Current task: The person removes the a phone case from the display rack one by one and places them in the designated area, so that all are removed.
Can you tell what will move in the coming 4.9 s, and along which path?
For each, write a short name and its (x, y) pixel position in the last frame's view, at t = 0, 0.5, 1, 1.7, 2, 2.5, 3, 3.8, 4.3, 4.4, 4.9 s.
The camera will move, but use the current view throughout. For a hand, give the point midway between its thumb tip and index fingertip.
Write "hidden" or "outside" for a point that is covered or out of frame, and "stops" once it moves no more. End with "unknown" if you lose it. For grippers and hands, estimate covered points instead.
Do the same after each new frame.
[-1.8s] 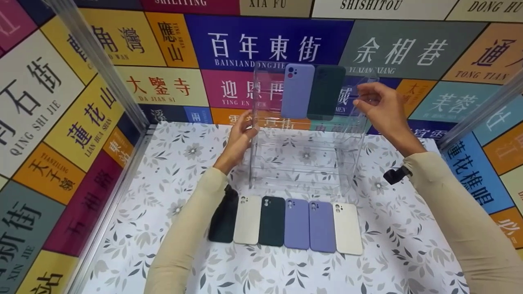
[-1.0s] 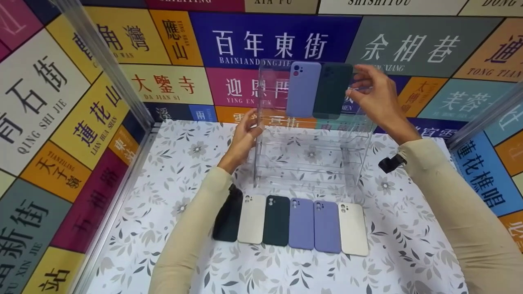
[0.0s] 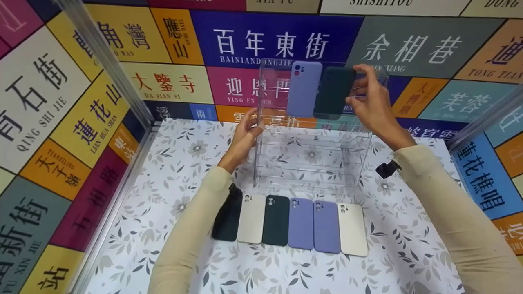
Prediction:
dark green phone case: (333, 93) (334, 94) (344, 88) (351, 108) (350, 118) (348, 132) (347, 140) (346, 158) (346, 175) (347, 179) (351, 195)
right hand: (355, 80) (355, 79) (366, 75) (374, 96) (373, 106) (371, 119) (370, 129) (367, 146) (366, 164) (367, 168) (371, 183)

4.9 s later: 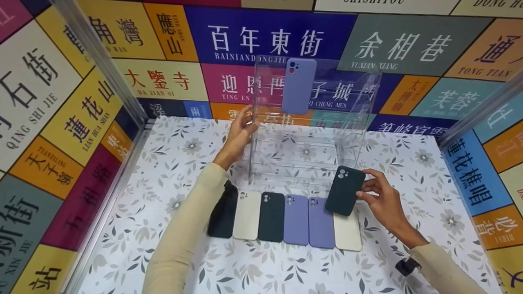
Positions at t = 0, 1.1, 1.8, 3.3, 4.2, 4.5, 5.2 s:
dark green phone case: (345, 191) (357, 213) (371, 222) (371, 226) (366, 226) stops
right hand: (364, 179) (375, 197) (385, 203) (382, 208) (378, 209) (380, 197) (388, 149)

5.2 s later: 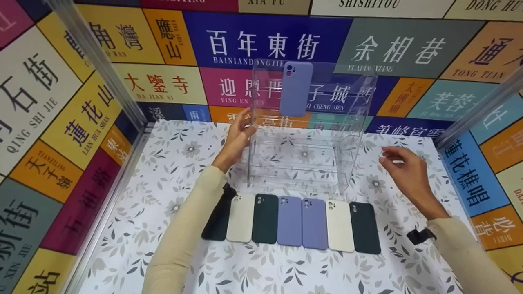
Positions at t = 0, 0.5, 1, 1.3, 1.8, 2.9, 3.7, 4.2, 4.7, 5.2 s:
lavender phone case: (296, 89) (296, 89) (296, 89) (296, 89) (296, 89) (297, 91) (334, 98) (344, 126) (349, 156) (355, 176)
right hand: (385, 150) (380, 123) (360, 107) (346, 100) (328, 86) (313, 72) (355, 84) (366, 113) (370, 142) (376, 163)

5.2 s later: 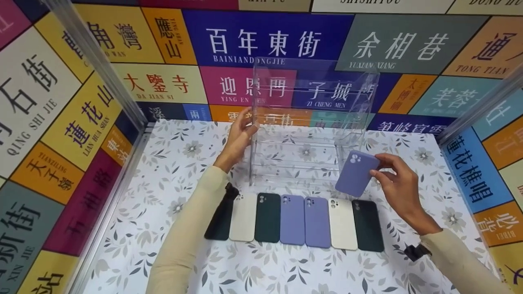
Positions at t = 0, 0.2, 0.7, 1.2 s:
lavender phone case: (357, 174) (362, 184) (375, 202) (387, 220)
right hand: (379, 160) (382, 169) (394, 183) (399, 196)

